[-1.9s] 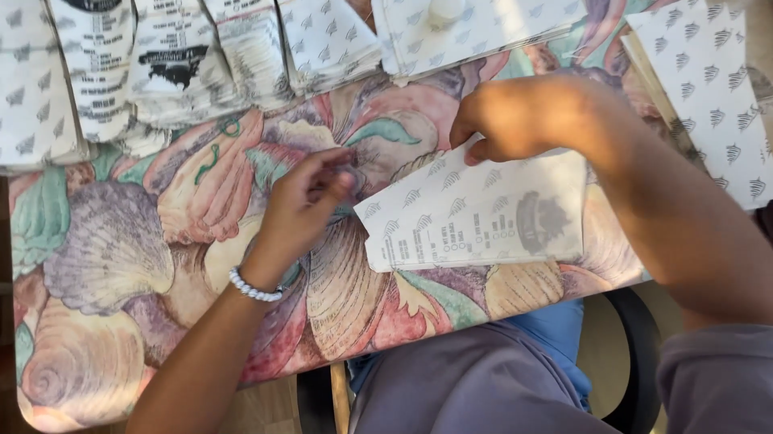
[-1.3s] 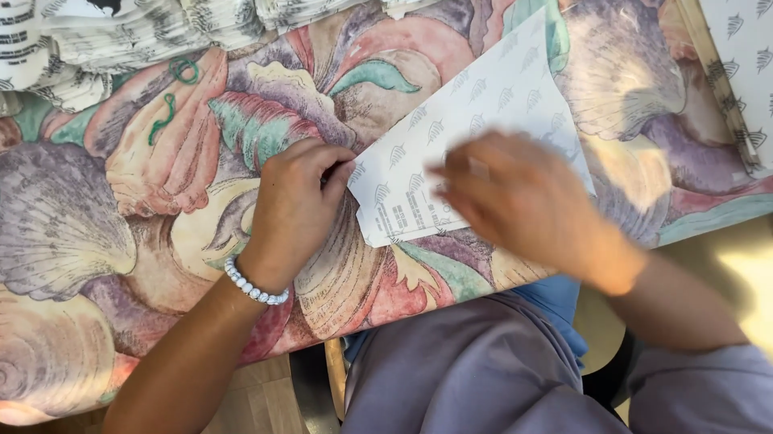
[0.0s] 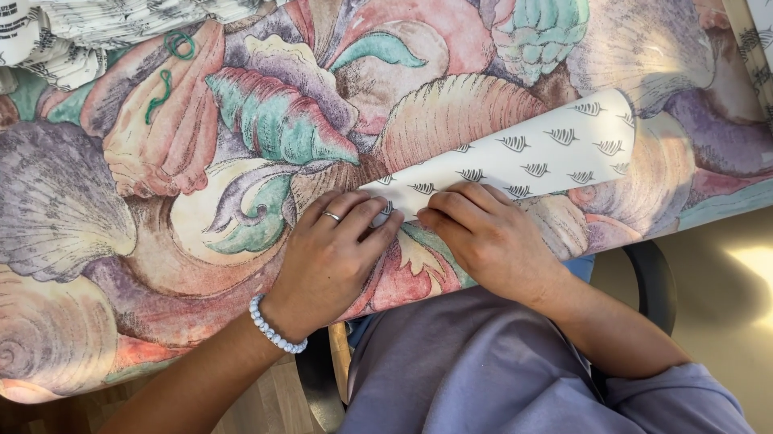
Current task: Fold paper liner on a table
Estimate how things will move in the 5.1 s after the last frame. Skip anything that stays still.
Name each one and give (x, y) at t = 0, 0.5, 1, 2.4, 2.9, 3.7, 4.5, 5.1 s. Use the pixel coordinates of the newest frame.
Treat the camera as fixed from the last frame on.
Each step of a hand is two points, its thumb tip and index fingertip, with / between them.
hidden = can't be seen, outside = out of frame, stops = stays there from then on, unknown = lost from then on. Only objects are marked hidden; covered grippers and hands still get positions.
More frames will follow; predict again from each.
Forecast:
white printed paper liner: (505, 163) (495, 163) (492, 168) (485, 145) (479, 140) (478, 137) (478, 138) (485, 130)
left hand: (377, 242)/(399, 214) (381, 241)/(398, 219) (377, 240)/(396, 224) (374, 217)/(398, 195) (353, 205)/(377, 178) (368, 215)/(390, 184) (360, 221)/(392, 187) (361, 224)/(386, 195)
right hand: (432, 223)/(423, 215) (470, 214)/(457, 206) (534, 207)/(514, 197) (495, 190)/(484, 183) (519, 178)/(503, 171) (491, 182)/(481, 175) (510, 178)/(502, 172) (436, 184)/(400, 150)

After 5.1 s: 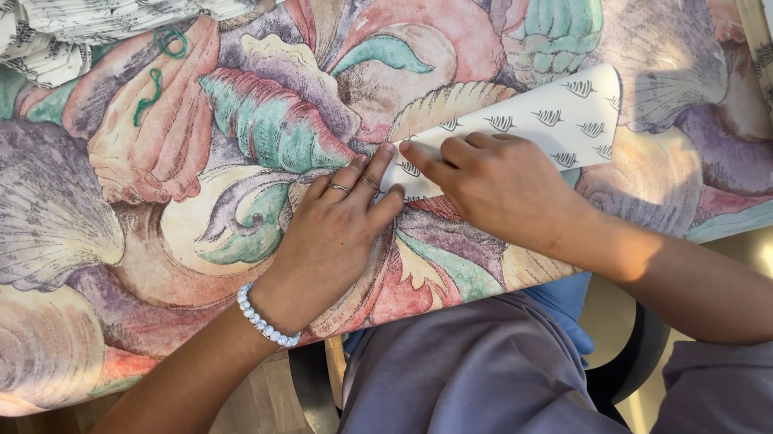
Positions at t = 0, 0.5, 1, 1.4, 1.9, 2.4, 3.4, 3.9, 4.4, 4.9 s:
white printed paper liner: (501, 130) (482, 142) (471, 134) (473, 131) (473, 131) (470, 135) (465, 123) (475, 101) outside outside
left hand: (368, 224)/(395, 195) (365, 218)/(398, 191) (367, 219)/(429, 181) (407, 185)/(426, 192) (417, 190)/(438, 180) (430, 193)/(435, 170) (416, 187)/(430, 156) (456, 114)/(441, 86) (646, 34)/(621, 43) (679, 73)/(623, 121)
right hand: (447, 184)/(412, 148) (538, 112)/(505, 97) (541, 158)/(535, 147) (579, 161)/(555, 158) (569, 173)/(555, 160) (547, 151)/(510, 123) (591, 65)/(567, 46) (580, 90)/(562, 56) (677, 42)/outside outside

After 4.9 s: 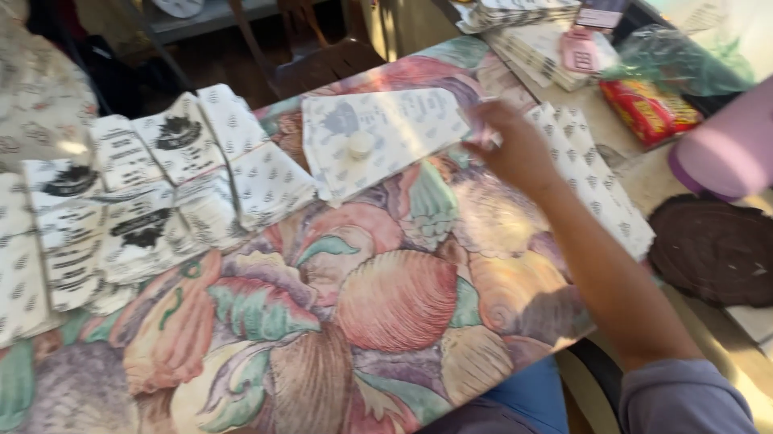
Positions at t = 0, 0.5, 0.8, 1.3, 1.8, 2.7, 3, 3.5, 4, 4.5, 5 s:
white printed paper liner: (380, 135) (380, 135) (371, 102) (373, 106) (371, 105) (376, 109) (377, 107) (364, 149) (311, 195) (289, 308) (340, 293)
small white jar: (359, 146) (359, 146) (359, 146) (359, 146) hidden hidden hidden (372, 133) (374, 129) stops
left hand: (419, 206)/(410, 230) (361, 160)/(352, 177) (366, 185)/(355, 179) (353, 186)/(353, 182) (368, 184)/(357, 167) (345, 174)/(344, 151) (363, 172)/(346, 146) (356, 150)/(310, 157) (268, 222)/(244, 193) (232, 274)/(230, 259) (249, 286)/(239, 272)
right hand: (463, 149)/(473, 128) (374, 184)/(373, 184) (369, 169)/(368, 149) (370, 172)/(354, 168) (361, 153)/(367, 151) (363, 166)/(351, 115) (358, 158)/(363, 107) (363, 153)/(367, 107) (373, 144)/(368, 135) (385, 211)/(386, 135) (405, 209)/(412, 149)

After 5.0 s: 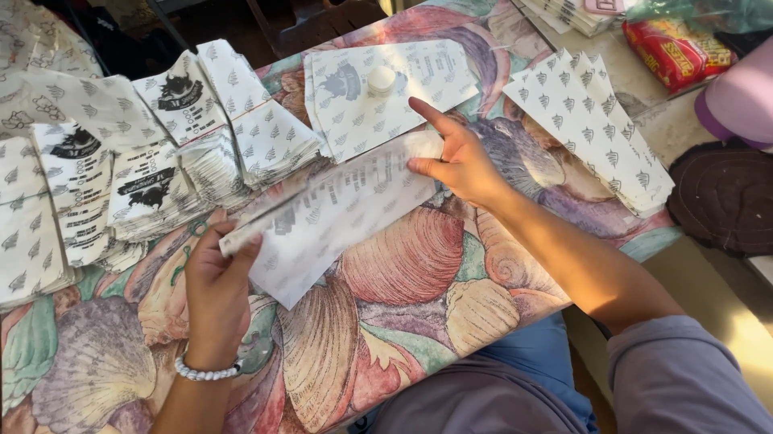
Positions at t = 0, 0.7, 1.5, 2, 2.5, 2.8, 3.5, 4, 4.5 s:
white printed paper liner: (329, 211) (324, 195) (330, 197) (321, 179) (337, 197) (333, 195) (331, 180) (331, 170) (324, 177)
left hand: (254, 237)/(245, 224) (250, 247)/(256, 243) (248, 227)/(229, 204) (252, 223)/(256, 228) (252, 224)/(254, 207) (245, 227)/(242, 209) (249, 220)/(250, 213) (249, 223)/(255, 218) (248, 220)/(254, 220)
right hand: (406, 162)/(412, 100) (397, 173)/(408, 109) (397, 171)/(421, 100) (407, 162)/(423, 96) (399, 170)/(407, 115) (391, 173)/(395, 138) (409, 165)/(411, 122) (393, 166)/(395, 137) (392, 132)/(411, 79)

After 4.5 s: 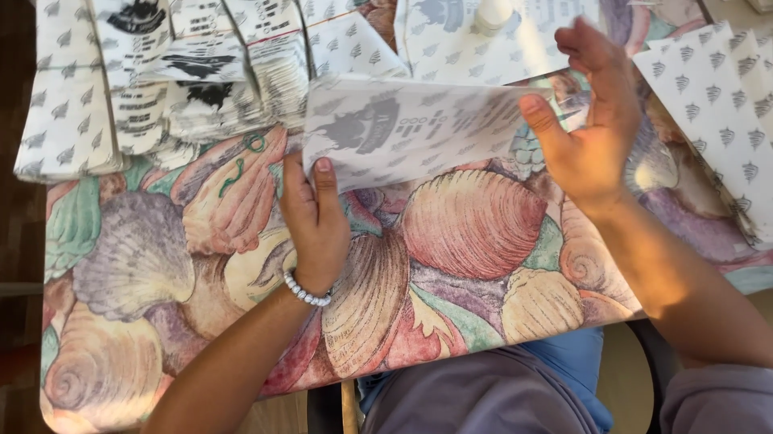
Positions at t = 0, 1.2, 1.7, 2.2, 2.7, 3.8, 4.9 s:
white printed paper liner: (417, 130) (462, 255) (461, 252) (468, 250) (475, 249) (476, 251) (481, 255)
left hand: (323, 161)/(328, 162) (378, 203)/(370, 163) (389, 189)/(390, 193) (389, 184)/(393, 189) (387, 181)/(397, 184) (392, 183)/(402, 185) (393, 185)/(400, 184)
right hand: (524, 93)/(577, 28) (439, 182)/(440, 183) (439, 186)/(442, 182) (448, 188)/(448, 188) (459, 187)/(459, 191) (465, 182)/(465, 185) (466, 186)/(429, 173)

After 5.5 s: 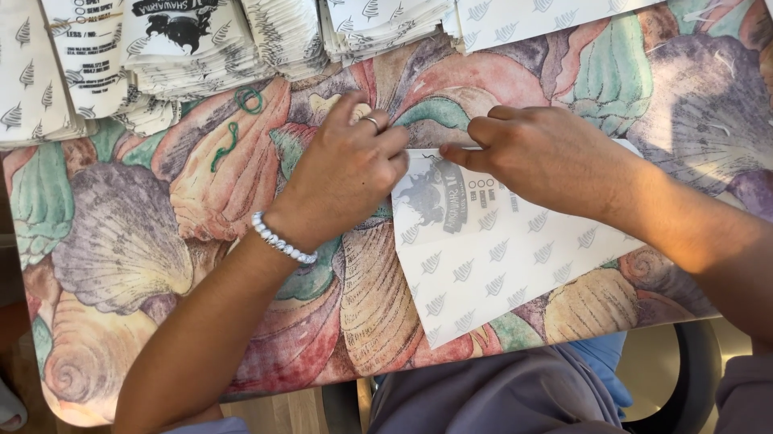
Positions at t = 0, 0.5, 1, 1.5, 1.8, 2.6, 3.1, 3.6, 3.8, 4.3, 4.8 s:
left hand: (400, 165)/(395, 170) (423, 186)/(438, 153) (417, 191)/(426, 154) (412, 194)/(441, 148) (415, 196)/(453, 155) (435, 190)/(470, 149) (460, 199)/(480, 153) (464, 205)/(493, 149) (468, 207)/(495, 150) (460, 193)/(479, 147) (462, 201)/(462, 146)
right hand: (507, 145)/(443, 147) (481, 163)/(459, 167) (557, 152)/(525, 148) (614, 157)/(534, 136) (602, 166)/(520, 151) (599, 154)/(533, 142) (594, 170)/(580, 166) (595, 162)/(588, 163) (645, 173)/(626, 173) (563, 170)/(559, 162) (504, 168)/(501, 157)

